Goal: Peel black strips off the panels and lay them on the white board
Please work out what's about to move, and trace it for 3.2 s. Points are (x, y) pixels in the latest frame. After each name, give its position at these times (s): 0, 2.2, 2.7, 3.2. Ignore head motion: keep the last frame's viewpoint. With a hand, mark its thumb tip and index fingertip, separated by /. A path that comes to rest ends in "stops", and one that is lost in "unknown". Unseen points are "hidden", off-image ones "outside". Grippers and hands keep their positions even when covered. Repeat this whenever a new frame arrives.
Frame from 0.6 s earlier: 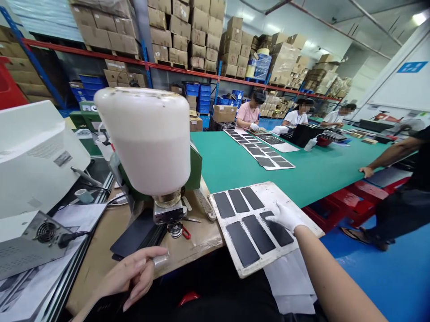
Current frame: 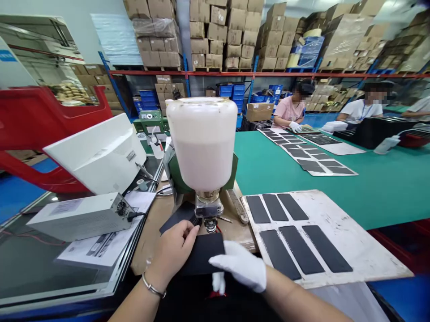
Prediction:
black rectangular panel: (200, 254) (192, 270) (245, 231) (150, 250)
left hand: (197, 227)/(195, 236) (192, 261)/(194, 265) (216, 226)/(217, 236) (122, 250)/(121, 263)
right hand: (211, 261)/(207, 270) (193, 257)/(199, 250) (261, 230)/(257, 229) (171, 241)/(168, 245)

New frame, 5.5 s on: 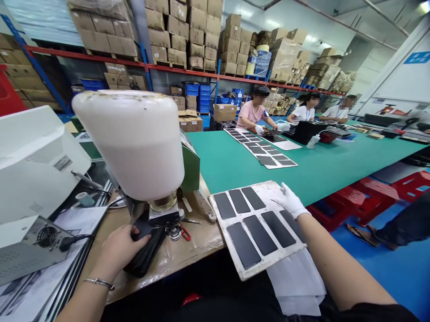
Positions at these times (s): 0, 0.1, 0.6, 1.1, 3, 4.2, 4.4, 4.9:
black rectangular panel: hidden hidden hidden hidden (157, 293) (106, 285) (142, 266) (135, 265)
black smartphone: (143, 234) (143, 232) (112, 255) outside outside outside outside outside
left hand: (151, 233)/(139, 234) (148, 235)/(138, 235) (124, 251)/(122, 247) (153, 317)/(169, 301) (143, 278)/(153, 268) (73, 298)/(102, 286) (128, 279)/(138, 305) (121, 289)/(140, 303)
right hand: (272, 196)/(279, 183) (257, 196)/(261, 183) (185, 249)/(184, 247) (163, 297)/(155, 266) (187, 241)/(183, 262) (150, 272)/(130, 297) (164, 265)/(153, 270) (159, 251)/(155, 265)

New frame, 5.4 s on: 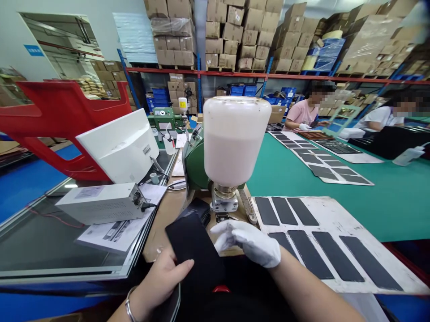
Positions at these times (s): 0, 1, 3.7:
black rectangular panel: (215, 228) (240, 226) (222, 253)
black smartphone: (180, 285) (187, 263) (170, 256)
right hand: (227, 236)/(213, 235) (258, 224)/(256, 223) (228, 233)/(223, 226)

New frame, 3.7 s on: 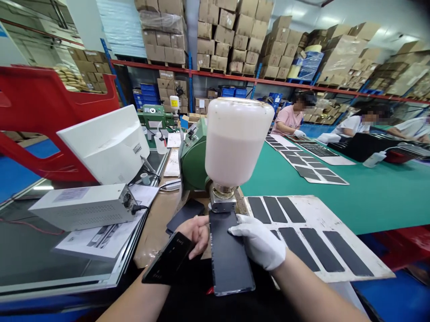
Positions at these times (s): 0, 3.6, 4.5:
black rectangular panel: (229, 252) (309, 210) (309, 210)
black rectangular panel: hidden (181, 245) (210, 257)
black smartphone: (169, 259) (145, 314) (172, 265)
left hand: (198, 214)/(217, 224) (169, 261)/(173, 269) (202, 227)/(203, 231)
right hand: (229, 233)/(223, 226) (208, 237)/(204, 249) (217, 223)/(205, 227)

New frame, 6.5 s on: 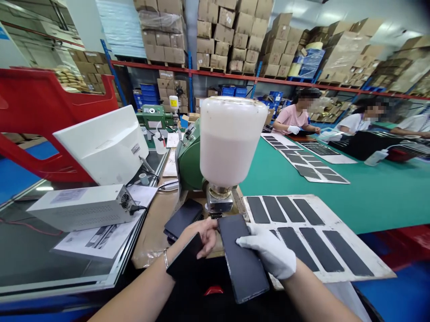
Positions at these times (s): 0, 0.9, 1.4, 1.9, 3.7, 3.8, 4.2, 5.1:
black rectangular panel: (243, 258) (222, 253) (371, 240) (368, 252) stops
black rectangular panel: hidden hidden hidden hidden (188, 239) (200, 242) (243, 252) (236, 246)
black smartphone: (185, 257) (157, 278) (192, 270) (219, 264) (160, 295) (172, 292) (179, 293) (196, 297)
left hand: (216, 218)/(229, 231) (182, 241)/(197, 240) unknown
right hand: (236, 242)/(229, 234) (222, 246)/(215, 235) (359, 226)/(362, 220) (270, 217)/(266, 208) (216, 236)/(205, 236) (230, 232)/(218, 238) (251, 223)/(236, 221) (247, 228)/(251, 226)

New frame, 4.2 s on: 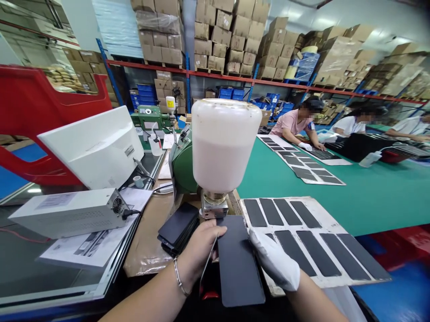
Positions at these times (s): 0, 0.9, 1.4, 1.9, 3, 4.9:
black rectangular panel: (239, 261) (231, 255) (219, 235) (163, 273) (172, 282) (343, 209)
black smartphone: (170, 308) (187, 311) outside outside outside (257, 275)
white board: (309, 238) (309, 238) (309, 238) (309, 238) (309, 238) (318, 234)
right hand: (246, 231)/(231, 228) (242, 235)/(247, 232) (238, 230)/(234, 232) (192, 254)/(191, 245) (170, 255)/(167, 245) unknown

